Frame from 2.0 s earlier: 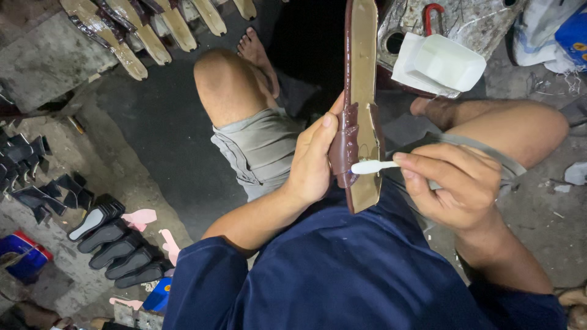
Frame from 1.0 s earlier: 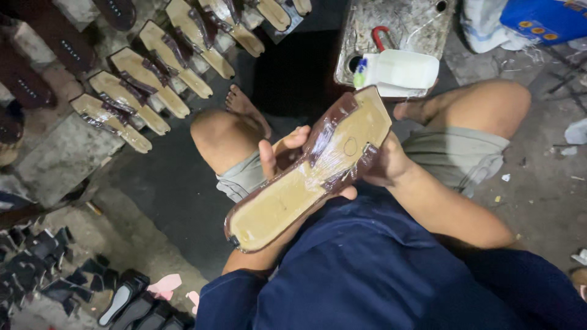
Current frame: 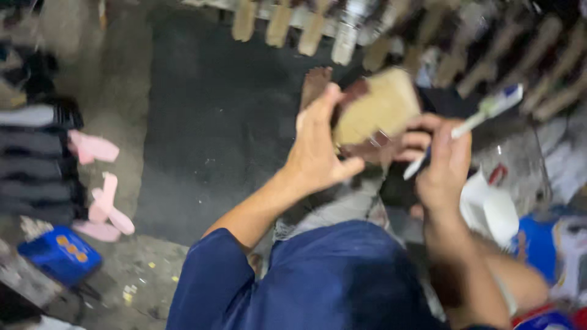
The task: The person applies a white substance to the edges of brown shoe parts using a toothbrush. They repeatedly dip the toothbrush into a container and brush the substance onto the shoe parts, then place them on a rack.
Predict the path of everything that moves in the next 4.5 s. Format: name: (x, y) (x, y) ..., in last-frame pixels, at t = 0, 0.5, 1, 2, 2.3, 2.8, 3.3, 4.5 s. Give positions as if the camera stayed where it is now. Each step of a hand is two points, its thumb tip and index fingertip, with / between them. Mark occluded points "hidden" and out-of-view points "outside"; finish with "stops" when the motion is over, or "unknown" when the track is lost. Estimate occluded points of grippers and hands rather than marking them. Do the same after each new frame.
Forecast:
white and blue toothbrush: (466, 126) (399, 164) (394, 163) (422, 164) (443, 155) (480, 192) (500, 172) (499, 208)
brown sandal with tan underside: (376, 115) (198, 9) outside outside stops
brown sandal with tan underside: hidden hidden hidden hidden (382, 84) (440, 181) (451, 179) (505, 163)
left hand: (352, 149)/(323, 86) (215, 12)/outside outside outside (373, 156)/(377, 141) (452, 127)/(476, 153) (451, 180)/(451, 138) (476, 203)/(503, 191)
right hand: (442, 132)/(433, 129) (367, 169)/(380, 171) (359, 167)/(373, 171) (394, 164)/(394, 170) (397, 161)/(412, 166) (440, 204)/(448, 205) (472, 200)/(501, 181) (496, 215)/(507, 210)

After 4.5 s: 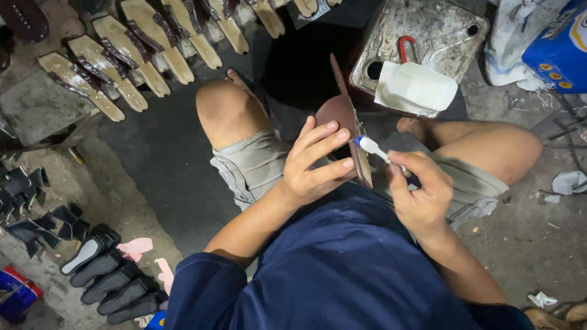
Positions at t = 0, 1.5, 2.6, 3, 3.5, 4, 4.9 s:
white and blue toothbrush: (387, 159) (394, 173) (396, 163) (366, 158) (412, 76) (411, 131) (395, 141)
brown sandal with tan underside: (349, 124) (358, 164) (357, 172) (331, 162) (326, 146) (339, 155) (352, 166)
left hand: (360, 171)/(351, 160) (358, 208)/(351, 132) (331, 172)/(345, 114) (297, 114)/(333, 97) (298, 114)/(336, 112) (317, 139)/(327, 95) (345, 173)/(343, 110)
right hand: (391, 166)/(394, 157) (401, 169)/(404, 163) (404, 153)/(402, 144) (381, 161)/(373, 150) (421, 82)/(421, 79) (416, 138)/(415, 129) (402, 143)/(404, 135)

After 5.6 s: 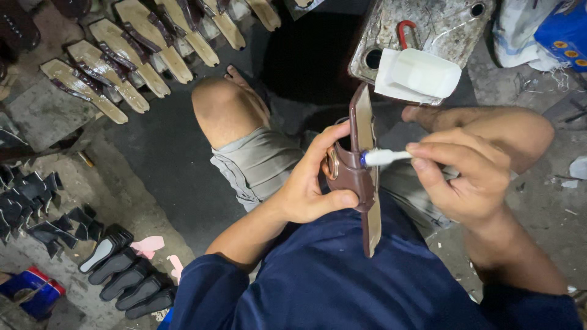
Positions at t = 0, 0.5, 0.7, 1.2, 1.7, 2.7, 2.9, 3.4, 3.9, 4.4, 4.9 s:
white and blue toothbrush: (405, 155) (415, 165) (414, 154) (410, 154) (404, 164) (403, 170) (402, 172) (400, 167) (414, 179) (449, 163) (426, 64)
brown sandal with tan underside: (360, 171) (360, 169) (361, 169) (362, 169) (356, 163) (347, 156) (344, 152) (340, 150) (343, 144) (387, 119) (339, 107)
left hand: (355, 204)/(345, 127) (360, 212)/(354, 141) (357, 211)/(353, 139) (356, 213)/(349, 142) (347, 188)/(328, 114) (337, 165)/(307, 103) (334, 163)/(301, 101) (328, 157)/(296, 101) (318, 137)/(298, 89) (364, 152)/(349, 101) (349, 133)/(316, 84)
right hand: (415, 155)/(418, 148) (425, 151)/(425, 144) (423, 145)/(427, 139) (420, 148)/(426, 140) (411, 160)/(416, 153) (413, 164)/(417, 159) (413, 170)/(414, 162) (409, 165)/(412, 160) (418, 174)/(426, 164) (419, 142)/(442, 138) (429, 71)/(434, 61)

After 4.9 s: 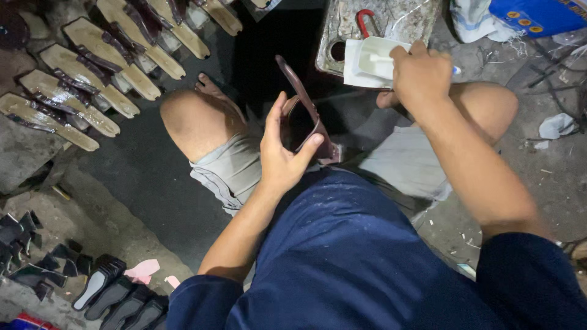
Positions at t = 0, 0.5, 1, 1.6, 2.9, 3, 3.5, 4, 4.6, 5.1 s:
white and blue toothbrush: (390, 60) (410, 111) (354, 147) (352, 162) (356, 180) (358, 181) (353, 158) (358, 137) (365, 148) (381, 57)
brown sandal with tan underside: (307, 115) (311, 138) (323, 141) (316, 139) (306, 125) (308, 126) (327, 137) (326, 140) (332, 139) (292, 129)
left hand: (321, 138)/(281, 96) (320, 144)/(297, 138) (327, 148)/(319, 158) (322, 141)/(313, 160) (317, 139)/(303, 132) (319, 139)/(301, 130) (335, 153)/(311, 130) (334, 157)/(316, 128) (336, 164)/(317, 123) (268, 121)/(280, 96)
right hand: (395, 66)/(397, 56) (421, 116)/(418, 109) (360, 152)/(360, 142) (360, 160)/(360, 154) (364, 173)/(361, 168) (365, 174)/(363, 169) (360, 155)/(359, 147) (368, 137)/(366, 130) (376, 142)/(373, 137) (388, 72)/(390, 59)

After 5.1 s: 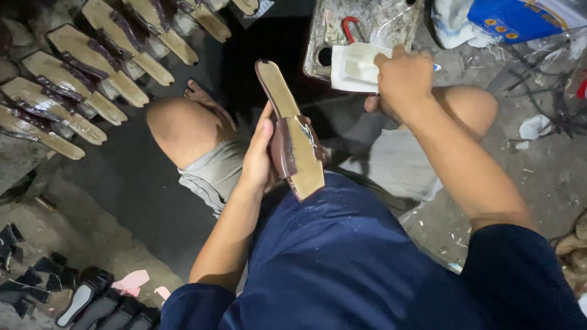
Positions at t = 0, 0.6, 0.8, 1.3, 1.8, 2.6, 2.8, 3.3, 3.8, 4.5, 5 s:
white and blue toothbrush: (376, 65) (386, 111) (380, 103) (373, 120) (364, 140) (351, 170) (350, 182) (386, 83) (354, 71) (279, 84) (343, 109)
brown sandal with tan underside: (291, 133) (326, 158) (330, 166) (327, 165) (322, 155) (313, 132) (311, 130) (312, 116) (300, 133) (193, 137) (109, 152)
left hand: (269, 124)/(278, 99) (311, 164)/(326, 129) (321, 173)/(336, 137) (317, 171)/(334, 134) (309, 158)/(324, 115) (296, 129)/(298, 94) (295, 127)/(297, 92) (273, 121)/(287, 89) (325, 207)/(300, 153) (185, 178)/(94, 171) unknown
right hand: (383, 80)/(384, 68) (396, 124)/(395, 110) (387, 115)/(388, 102) (381, 121)/(384, 114) (372, 138)/(373, 133) (354, 166)/(355, 163) (353, 177)/(351, 177) (368, 103)/(361, 102) (354, 117)/(323, 98) (272, 104)/(274, 107) (326, 121)/(329, 122)

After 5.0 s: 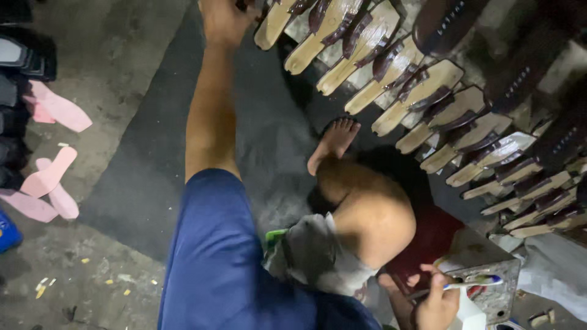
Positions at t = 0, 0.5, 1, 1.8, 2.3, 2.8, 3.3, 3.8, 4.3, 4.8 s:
white and blue toothbrush: (459, 285) (442, 269) (408, 252) (475, 293) outside outside outside outside outside outside
brown sandal with tan underside: (327, 79) outside outside stops
brown sandal with gold buckle: hidden hidden hidden (522, 186) (532, 304) (539, 326) (504, 294) (511, 305) (502, 311) outside
right hand: (440, 272)/(431, 268) (422, 256)/(420, 259) (396, 248)/(395, 244) (444, 281)/(444, 294) (482, 327)/(483, 321) outside (460, 318)/(470, 326) (470, 326)/outside outside outside

